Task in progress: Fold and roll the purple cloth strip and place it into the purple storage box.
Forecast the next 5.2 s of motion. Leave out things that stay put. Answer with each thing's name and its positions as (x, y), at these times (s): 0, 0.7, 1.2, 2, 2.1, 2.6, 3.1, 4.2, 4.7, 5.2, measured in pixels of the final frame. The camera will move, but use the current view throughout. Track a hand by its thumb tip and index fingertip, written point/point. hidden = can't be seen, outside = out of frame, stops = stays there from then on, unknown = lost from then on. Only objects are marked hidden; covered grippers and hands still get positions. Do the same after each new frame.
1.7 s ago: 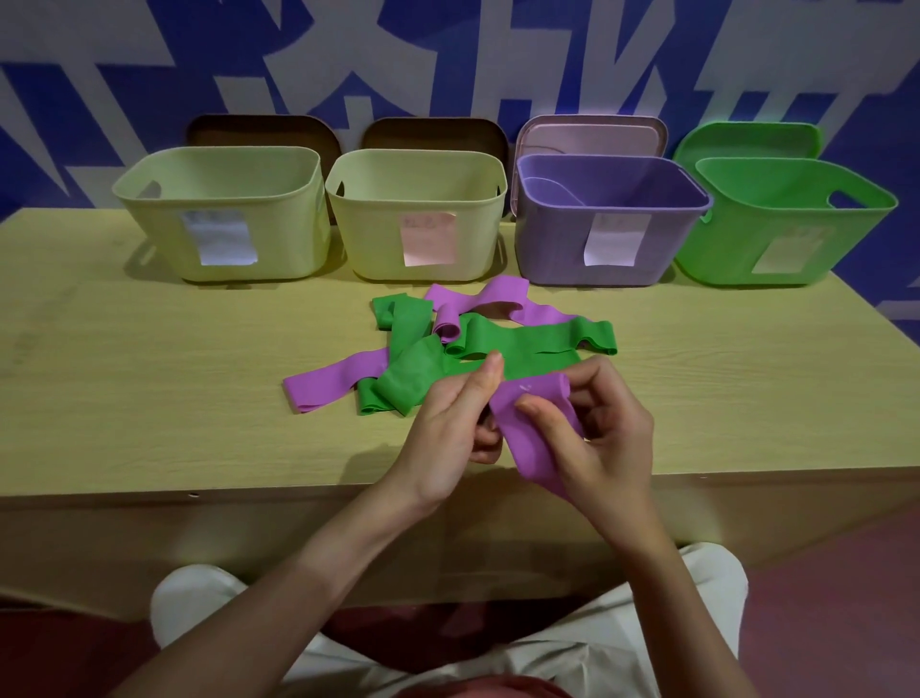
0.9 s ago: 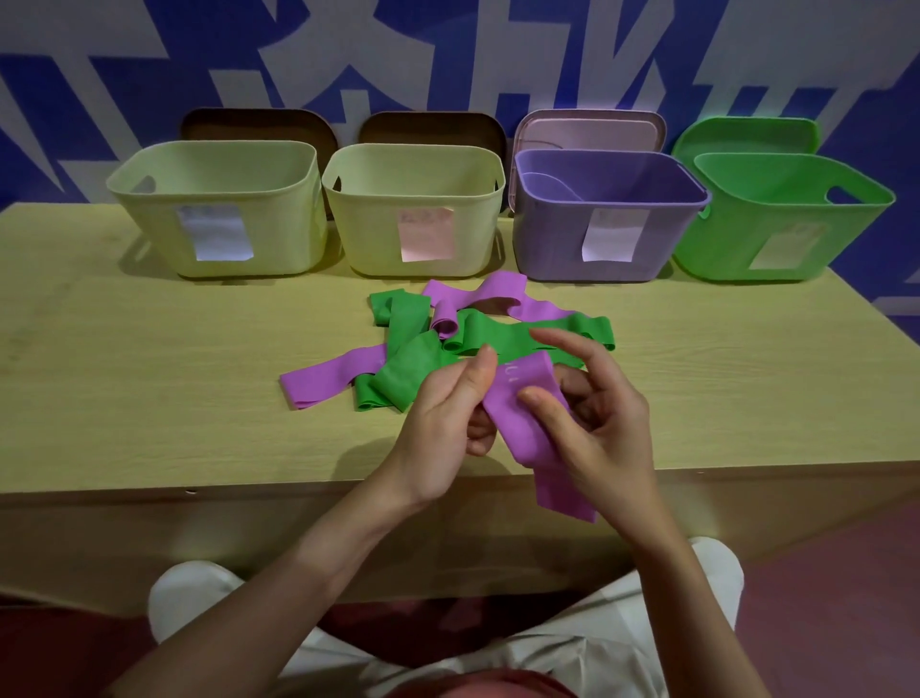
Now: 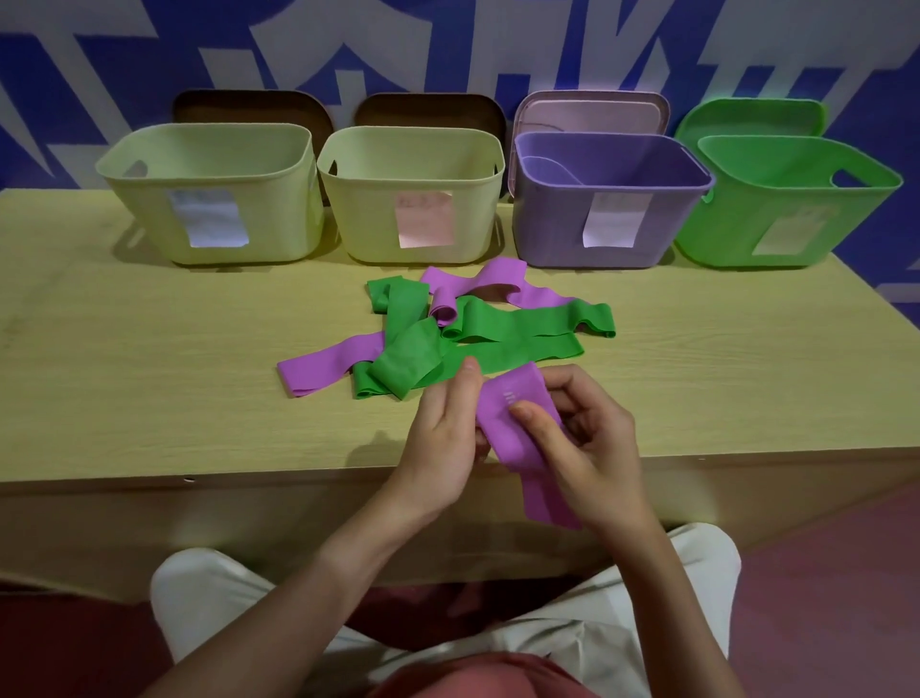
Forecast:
purple cloth strip: (517, 420) (536, 424) (521, 410) (526, 405) (529, 409) (540, 416) (534, 417) (530, 420) (546, 428) (538, 401)
left hand: (471, 356)/(481, 414) (510, 350)/(502, 418) (488, 357)/(485, 406) (489, 336)/(493, 407) (498, 341)/(493, 398) (515, 346)/(500, 413) (507, 340)/(492, 393) (499, 360)/(499, 413) (514, 356)/(508, 424) (510, 351)/(496, 402)
right hand: (509, 405)/(515, 389) (525, 398)/(547, 382) (518, 381)/(533, 356) (518, 391)/(524, 339) (525, 388)/(530, 349) (537, 389)/(532, 381) (533, 395)/(533, 341) (522, 401)/(526, 358) (533, 400)/(545, 399) (533, 384)/(531, 336)

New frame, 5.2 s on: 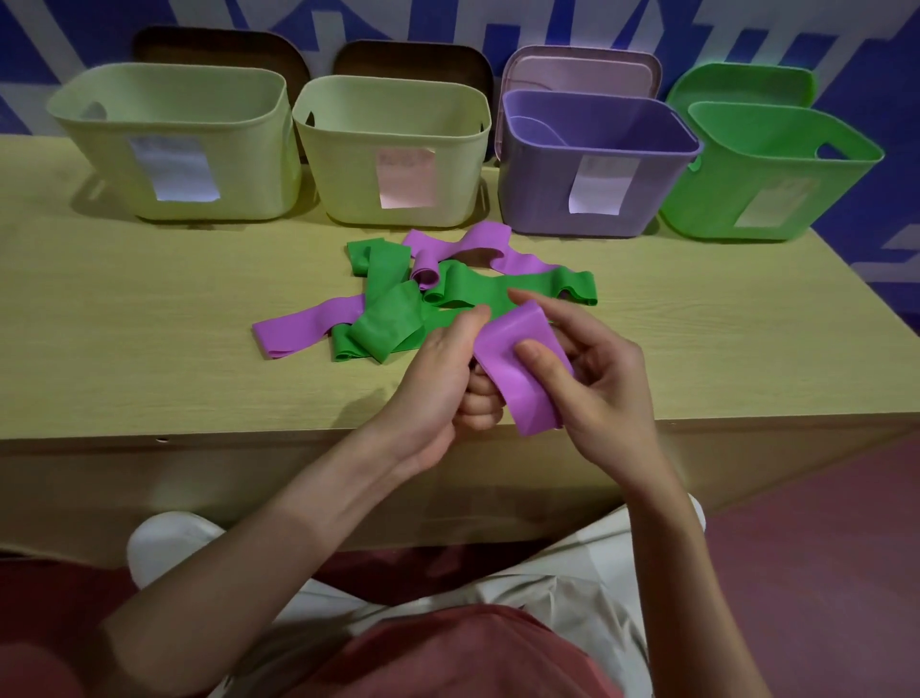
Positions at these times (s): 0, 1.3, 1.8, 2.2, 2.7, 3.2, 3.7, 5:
purple cloth strip: (517, 360) (500, 348) (487, 346) (473, 332) (468, 362) (474, 367) (482, 343) (589, 118)
left hand: (491, 311)/(475, 360) (470, 310)/(470, 360) (451, 302)/(458, 367) (437, 298)/(450, 346) (458, 342)/(435, 397) (466, 351)/(433, 383) (464, 338)/(477, 362) (577, 128)/(577, 113)
right hand: (513, 343)/(512, 295) (501, 338)/(498, 313) (488, 336)/(491, 315) (485, 335)/(491, 302) (475, 365)/(483, 333) (484, 372)/(478, 346) (490, 351)/(481, 327) (659, 116)/(665, 106)

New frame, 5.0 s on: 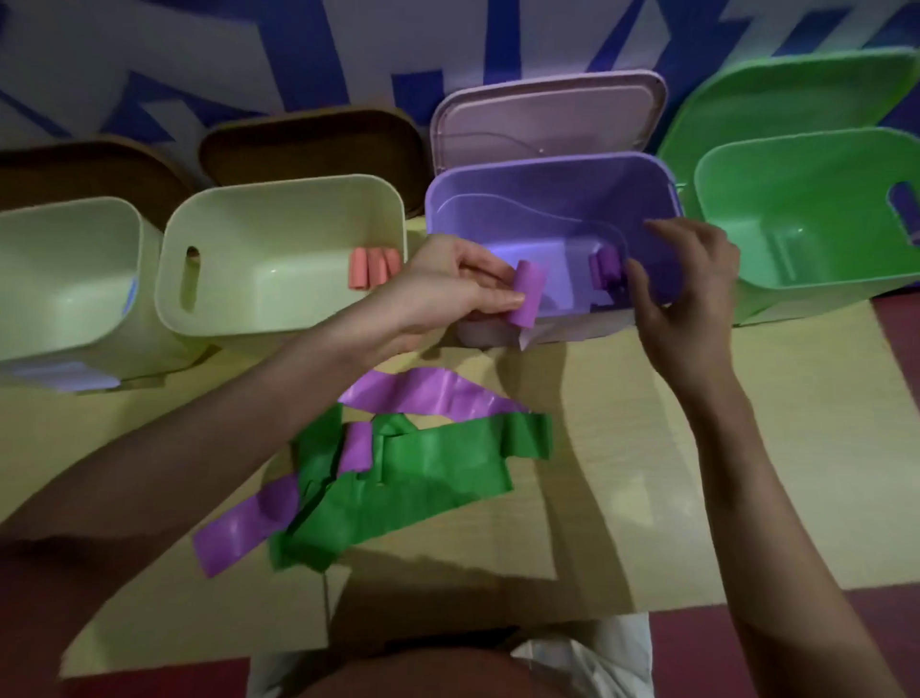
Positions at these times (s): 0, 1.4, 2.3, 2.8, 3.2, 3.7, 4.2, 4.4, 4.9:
purple cloth strip: (528, 294) (592, 266) hidden hidden hidden hidden hidden hidden hidden
purple cloth strip: (428, 390) (428, 390) (426, 384) (417, 375) (390, 446) (418, 575) (444, 616) (444, 655) (443, 631)
left hand: (512, 308)/(512, 287) (602, 255)/(565, 239) (382, 386)/(382, 383) (329, 427)/(322, 427) (306, 447)/(334, 430) (378, 541)/(396, 534) (344, 558)/(347, 561) (353, 617)/(348, 624) (309, 523)/(289, 535)
right hand: (633, 260)/(647, 229) (649, 267)/(650, 244) (436, 410)/(449, 339) (415, 396)/(424, 353) (388, 451)/(401, 394) (404, 639)/(399, 579) (477, 659)/(472, 609) (473, 692)/(470, 615) (473, 650)/(458, 627)

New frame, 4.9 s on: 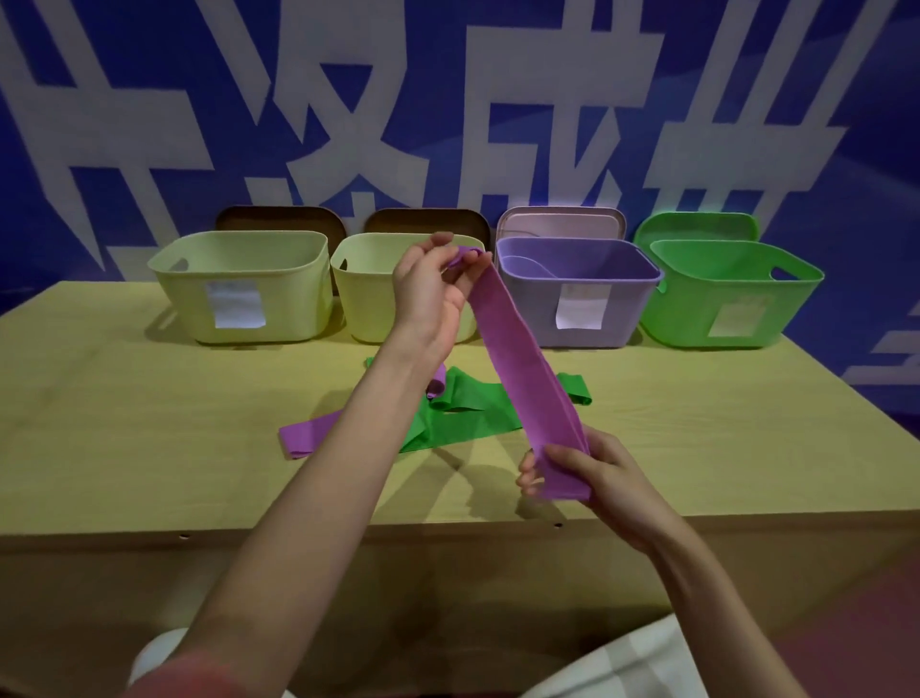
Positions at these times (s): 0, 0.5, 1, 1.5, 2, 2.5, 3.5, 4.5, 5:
purple cloth strip: (528, 377) (521, 388) (519, 412) (517, 409) (517, 407) (518, 409) (514, 397) (509, 438) (519, 453)
left hand: (460, 257)/(457, 242) (516, 306)/(513, 297) (521, 475)/(521, 460) (514, 459)/(517, 452) (521, 458)/(521, 445) (520, 462)/(516, 457) (500, 417)/(503, 423) (507, 341)/(485, 372) (502, 365)/(499, 360)
right hand: (544, 450)/(528, 439) (524, 461)/(517, 445) (527, 470)/(537, 452) (543, 460)/(538, 452) (536, 469)/(540, 452) (548, 469)/(549, 463) (540, 408)/(536, 424) (537, 341)/(527, 368) (542, 357)/(537, 386)

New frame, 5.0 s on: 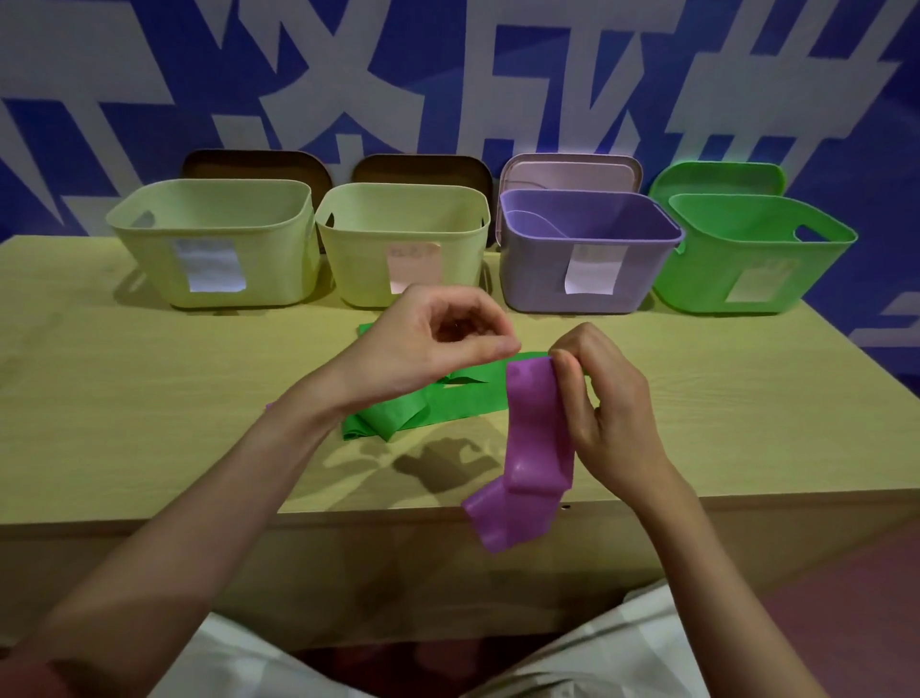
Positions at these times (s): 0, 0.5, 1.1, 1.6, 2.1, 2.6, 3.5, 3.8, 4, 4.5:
purple cloth strip: (535, 449) (530, 456) (519, 449) (518, 444) (514, 443) (494, 441) (481, 441) (483, 442) (487, 442) (479, 442)
left hand: (517, 350)/(513, 342) (530, 384)/(534, 373) (520, 374)/(516, 378) (520, 354)/(520, 361) (515, 340)/(524, 359) (504, 318)/(492, 365) (493, 313)/(474, 368) (488, 322)/(468, 369) (486, 320)/(481, 366) (479, 313)/(474, 365)
right hand: (563, 340)/(554, 370) (546, 358)/(544, 383) (557, 360)/(557, 399) (552, 349)/(544, 358) (542, 340)/(533, 363) (544, 326)/(530, 373) (524, 330)/(523, 370) (517, 335)/(514, 373) (530, 331)/(521, 380) (512, 331)/(506, 371)

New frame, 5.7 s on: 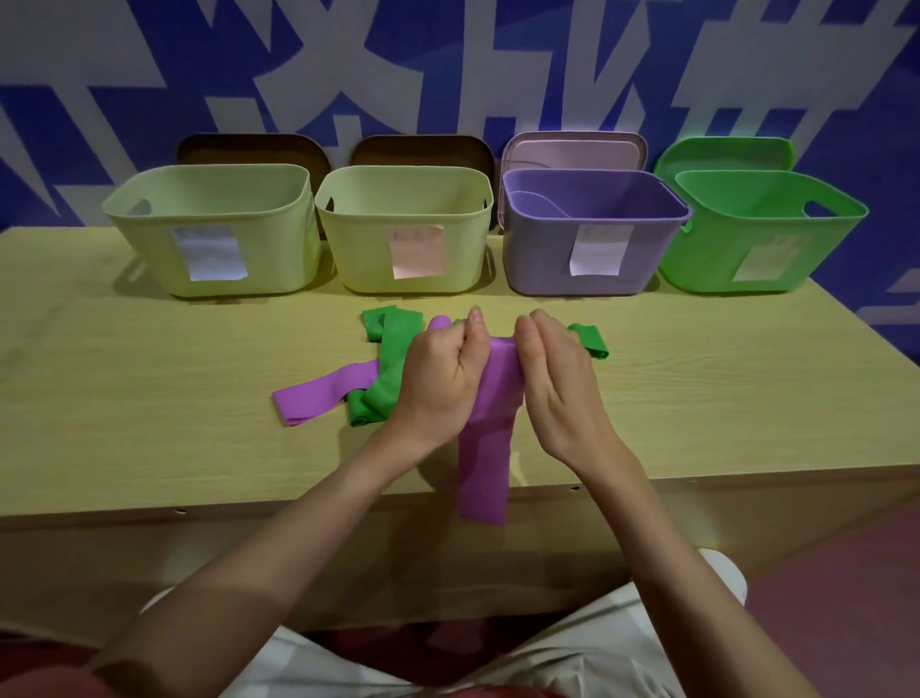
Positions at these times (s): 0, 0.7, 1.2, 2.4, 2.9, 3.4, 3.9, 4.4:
purple cloth strip: (490, 423) (495, 412) (495, 395) (500, 393) (500, 392) (488, 389) (487, 405) (493, 405)
left hand: (478, 309)/(471, 365) (479, 305)/(470, 358) (475, 293)/(472, 343) (474, 338)/(462, 378) (472, 320)/(466, 378) (455, 314)/(461, 374) (458, 338)/(455, 392) (468, 328)/(477, 380)
right hand: (520, 317)/(522, 358) (520, 315)/(509, 349) (490, 334)/(502, 323) (504, 340)/(501, 344) (499, 346)/(500, 338) (485, 356)/(479, 328) (478, 358)/(471, 361) (490, 363)/(489, 354)

